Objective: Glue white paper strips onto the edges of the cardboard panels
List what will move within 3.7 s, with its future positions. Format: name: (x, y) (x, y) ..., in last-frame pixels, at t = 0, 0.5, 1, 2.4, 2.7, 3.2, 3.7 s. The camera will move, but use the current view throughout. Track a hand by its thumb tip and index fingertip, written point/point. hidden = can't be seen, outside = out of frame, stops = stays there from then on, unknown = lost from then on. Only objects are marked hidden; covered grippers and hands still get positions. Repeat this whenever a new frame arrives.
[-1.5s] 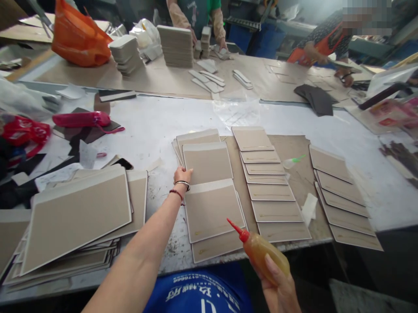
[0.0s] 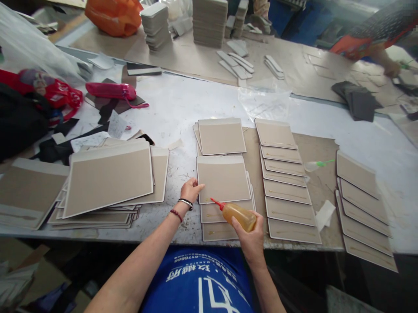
glue bottle with red nozzle: (238, 217) (271, 219) (259, 221) (278, 238) (278, 235) (243, 206) (230, 196)
white-edged cardboard panel: (221, 136) (221, 136) (221, 136) (226, 132) (221, 148) (217, 167) (220, 171)
left hand: (203, 185)/(199, 189) (204, 185)/(199, 188) (204, 170)/(199, 173) (210, 127)/(209, 129) (203, 155)/(202, 152) (200, 173)/(198, 170) (200, 172)/(198, 170)
right hand: (234, 218)/(249, 213) (266, 216)/(284, 217) (260, 220)/(265, 216) (279, 240)/(277, 231) (281, 235)/(276, 225) (243, 208)/(252, 202) (225, 196)/(239, 192)

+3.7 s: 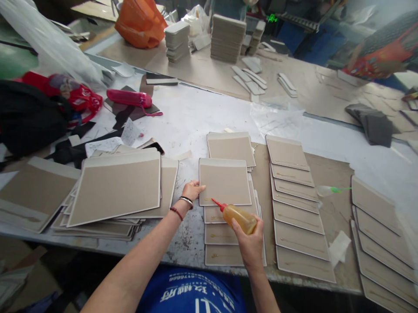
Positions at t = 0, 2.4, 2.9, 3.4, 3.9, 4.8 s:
glue bottle with red nozzle: (239, 219) hidden hidden (290, 248) (290, 240) (233, 192)
white-edged cardboard panel: (231, 147) (226, 130) (227, 129) (235, 143) (235, 166) (230, 168)
left hand: (208, 187)/(206, 185) (216, 136)/(201, 127) (218, 148)/(213, 142) (218, 156)/(223, 155) (221, 188)/(225, 186) (202, 173)/(201, 173)

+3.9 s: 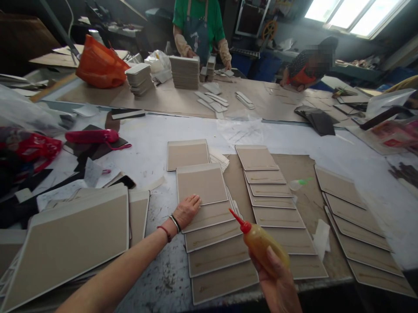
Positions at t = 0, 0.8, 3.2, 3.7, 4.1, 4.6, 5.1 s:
glue bottle with red nozzle: (264, 246) (207, 211) hidden hidden (246, 215) (223, 197) (202, 191)
white-edged cardboard panel: (188, 154) (188, 154) (182, 143) (194, 158) (194, 161) (192, 166) (189, 165)
left hand: (199, 207)/(203, 205) (179, 197)/(178, 197) (168, 149)/(164, 151) (178, 163)/(178, 164) unknown
right hand: (269, 248)/(263, 237) (203, 212)/(216, 205) unknown

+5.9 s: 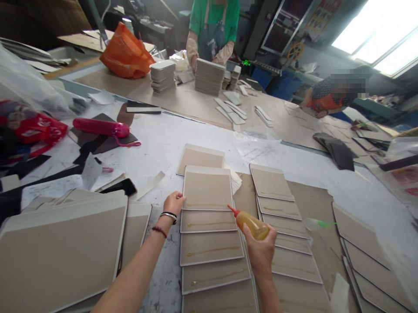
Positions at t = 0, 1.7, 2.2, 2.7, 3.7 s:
glue bottle with red nozzle: (251, 226) (257, 245) (248, 231) (218, 203) (242, 207)
white-edged cardboard panel: (201, 158) (202, 153) (208, 175) (211, 177) (207, 179)
left hand: (184, 198)/(184, 200) (185, 157)/(183, 160) (190, 180)/(188, 182) (192, 181)/(190, 183) (192, 183)/(189, 185)
right hand: (245, 224)/(262, 224) (262, 245)/(256, 237) (251, 229)/(246, 221) (213, 201)/(225, 200) (236, 205)/(251, 206)

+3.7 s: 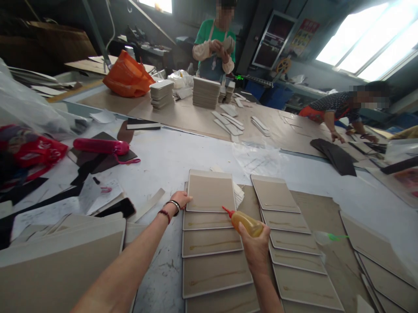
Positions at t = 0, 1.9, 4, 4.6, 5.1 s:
glue bottle with red nozzle: (247, 224) outside outside outside outside
left hand: (193, 199)/(190, 202) outside unknown
right hand: (241, 223)/(257, 223) outside outside outside outside

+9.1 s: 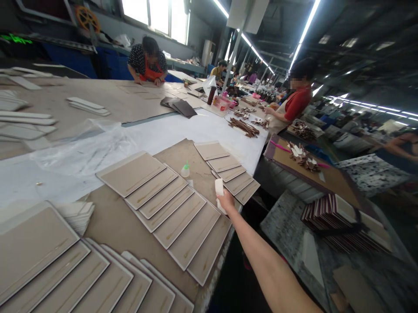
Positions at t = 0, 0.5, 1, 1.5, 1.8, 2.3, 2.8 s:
bunch of white paper strips: (220, 195) (248, 220) (268, 274) (261, 240) (260, 237) (271, 251) (264, 247)
right hand: (218, 195)/(220, 194) (233, 197)/(232, 198) (238, 256)/(228, 261) (256, 251)/(245, 254) (254, 230)/(247, 244) (252, 229)/(242, 245) (251, 250)/(252, 248)

